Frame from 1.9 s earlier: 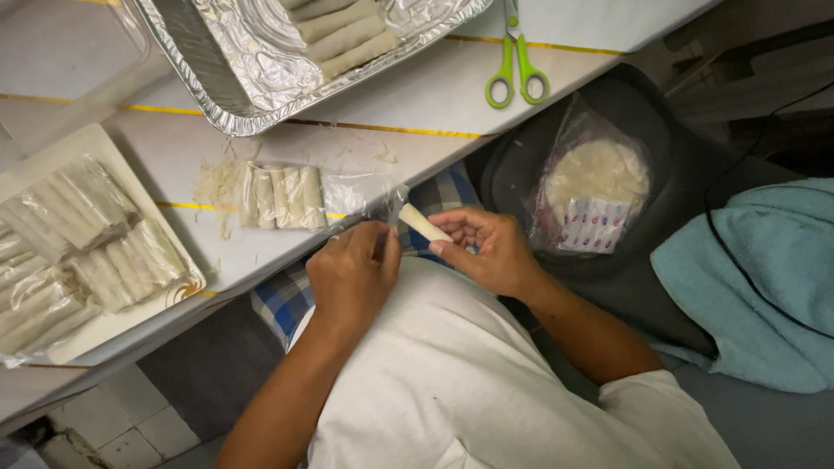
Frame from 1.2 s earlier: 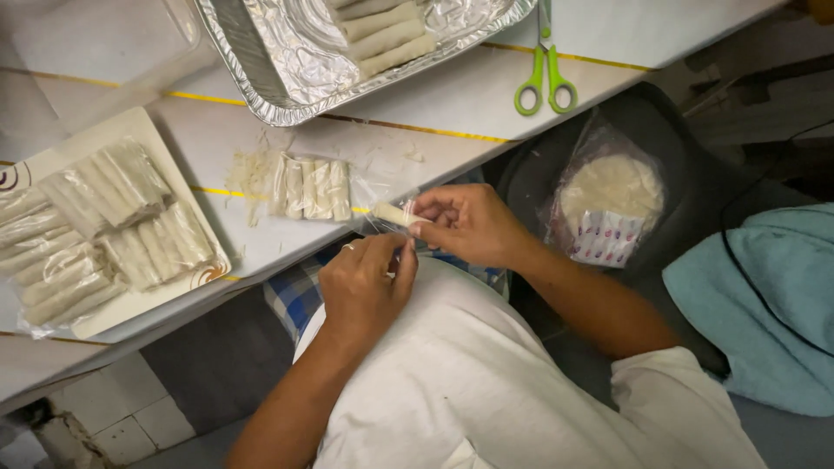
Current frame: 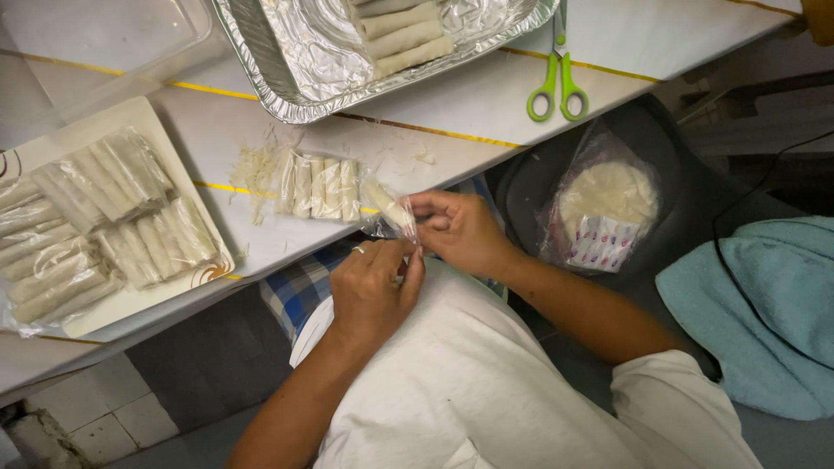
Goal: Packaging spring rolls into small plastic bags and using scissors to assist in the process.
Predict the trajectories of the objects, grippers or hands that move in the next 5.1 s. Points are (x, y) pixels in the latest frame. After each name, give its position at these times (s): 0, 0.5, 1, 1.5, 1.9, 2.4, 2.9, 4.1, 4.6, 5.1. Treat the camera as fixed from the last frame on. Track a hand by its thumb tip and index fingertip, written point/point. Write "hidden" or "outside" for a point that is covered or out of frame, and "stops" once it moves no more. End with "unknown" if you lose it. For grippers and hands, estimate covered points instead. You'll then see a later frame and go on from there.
single spring roll: (387, 203) (374, 198) (367, 196) (367, 200) (363, 202) (359, 205) (358, 208) (335, 209) (326, 211) (323, 174)
clear plastic bag of spring rolls: (339, 191) (338, 192) (335, 193) (336, 196) (333, 197) (332, 199) (328, 199) (327, 198) (313, 200) (309, 188)
left hand: (416, 250)/(412, 254) (420, 258)/(417, 259) (419, 262)/(416, 267) (427, 268)/(423, 268) (426, 271)/(419, 274) (428, 273)/(421, 280) (430, 274)/(421, 279) (337, 223)/(258, 152) (305, 218)/(259, 145) (317, 192)/(285, 176)
right hand: (415, 229)/(408, 202) (391, 228)/(398, 212) (377, 228)/(383, 200) (377, 227)/(384, 203) (376, 227)/(387, 212) (371, 228)/(380, 210) (374, 230)/(380, 211) (342, 187)/(352, 184) (317, 173)/(325, 172) (354, 176)/(359, 172)

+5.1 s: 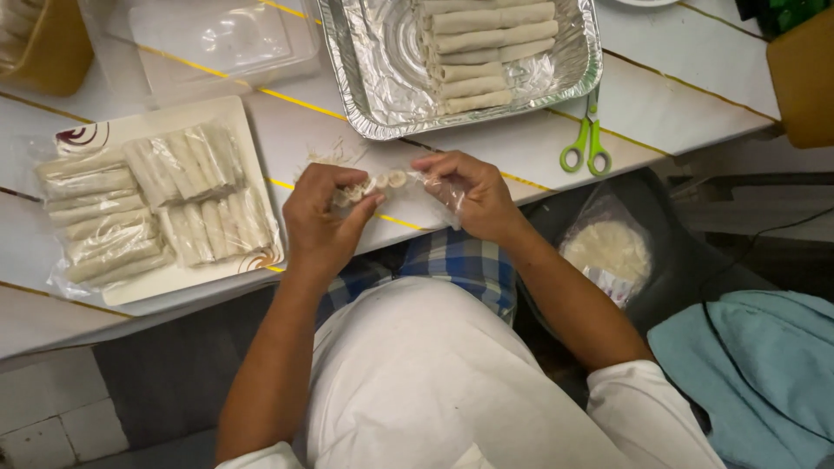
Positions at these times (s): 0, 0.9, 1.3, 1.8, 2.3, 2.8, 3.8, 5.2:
clear plastic bag of spring rolls: (382, 190) (387, 193) (394, 188) (406, 187) (415, 190) (409, 185) (393, 196) (408, 273)
left hand: (386, 195)/(364, 176) (387, 205)/(376, 168) (386, 206)/(388, 156) (397, 203)/(402, 173) (410, 201)/(412, 180) (401, 190)/(402, 177) (389, 214)/(393, 171) (403, 256)/(412, 245)
right hand: (424, 186)/(427, 183) (442, 169)/(437, 188) (447, 163)/(442, 179) (439, 167)/(433, 184) (441, 174)/(429, 183) (488, 183)/(459, 148) (424, 168)/(421, 174) (463, 214)/(465, 174)

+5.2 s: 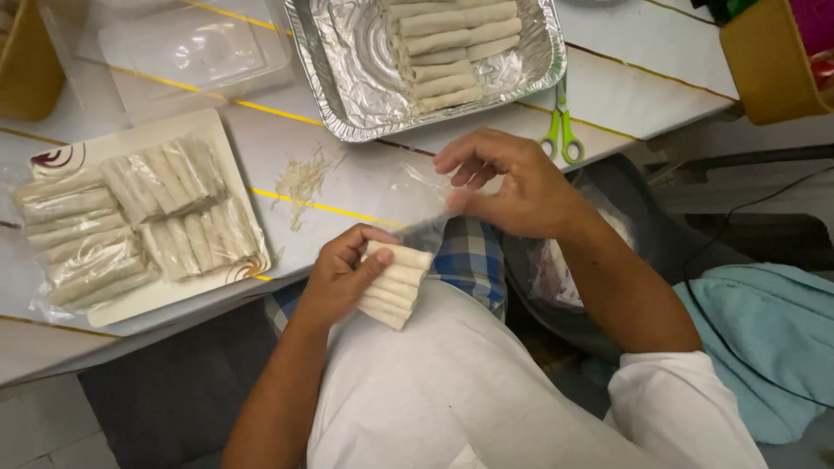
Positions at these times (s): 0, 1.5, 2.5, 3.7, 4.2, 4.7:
clear plastic bag of spring rolls: (395, 267) (379, 167) (395, 173) (431, 161) (431, 156) (426, 173)
left hand: (389, 252)/(398, 241) (363, 139)/(361, 144) (380, 161)/(374, 166) (413, 121)/(390, 123) (412, 111)/(399, 101) (390, 197)/(357, 117)
right hand: (443, 204)/(442, 166) (397, 156)/(442, 132) (412, 163)/(454, 137) (464, 136)/(490, 122) (448, 185)/(444, 71) (424, 124)/(408, 132)

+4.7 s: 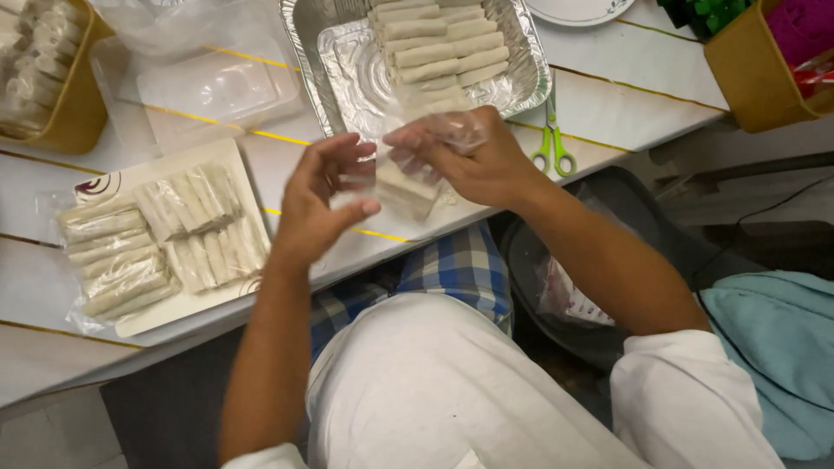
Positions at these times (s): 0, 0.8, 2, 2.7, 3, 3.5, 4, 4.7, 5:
clear plastic bag of spring rolls: (410, 180) (396, 217) (378, 232) (368, 226) (376, 227) (409, 213) (373, 246) (194, 268) (196, 262)
left hand: (383, 206)/(353, 136) (369, 233)/(374, 196) (356, 226)/(365, 218) (342, 214)/(355, 211) (356, 213)/(363, 207) (391, 224)/(363, 217) (377, 251)/(363, 227) (213, 290)/(199, 295) (221, 294)/(217, 297)
right hand: (406, 136)/(394, 145) (459, 118)/(426, 121) (383, 212)/(387, 187) (419, 225)/(398, 187) (389, 231)/(381, 231) (421, 189)/(411, 188) (350, 208)/(356, 227) (213, 255)/(205, 233) (209, 236)/(208, 218)

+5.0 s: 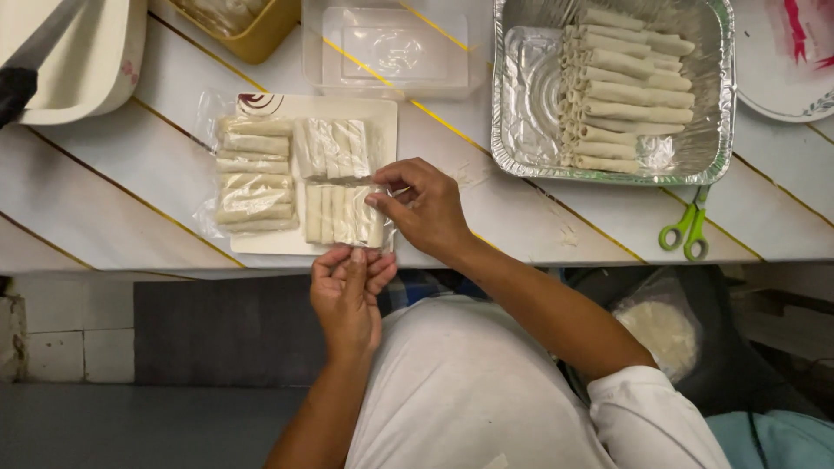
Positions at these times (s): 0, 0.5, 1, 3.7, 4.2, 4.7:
left hand: (355, 253)/(345, 252) (363, 250)/(350, 249) (375, 260)/(360, 247) (515, 224)/(500, 211) (510, 237)/(499, 222) (508, 241)/(496, 215)
right hand: (370, 198)/(376, 180) (374, 192)/(385, 181) (396, 203)/(405, 185) unknown

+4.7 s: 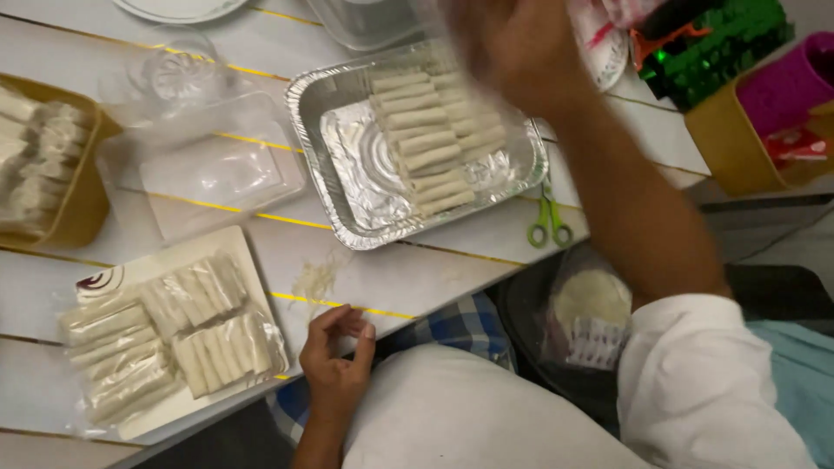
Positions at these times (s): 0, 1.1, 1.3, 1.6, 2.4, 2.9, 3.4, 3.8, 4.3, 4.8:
empty clear plastic bag: (456, 46) (373, 326) (386, 319) (384, 319) (391, 327) (398, 326) (403, 312) stops
left hand: (368, 327)/(346, 307) (344, 307)/(349, 306) (363, 301)/(364, 294) (357, 288)/(360, 290) (349, 280)/(355, 282) (358, 277)/(365, 287) (372, 281)/(366, 275) (383, 283)/(379, 275) (369, 278)/(376, 285) (392, 290)/(377, 281)
right hand: (459, 6)/(470, 14) (386, 342)/(373, 312) (402, 298)/(396, 314) (401, 321)/(394, 314) (404, 325)/(394, 323) (398, 343)/(395, 322) (409, 301)/(402, 327) (413, 296)/(409, 319) (417, 289)/(403, 293) (412, 292)/(412, 305)

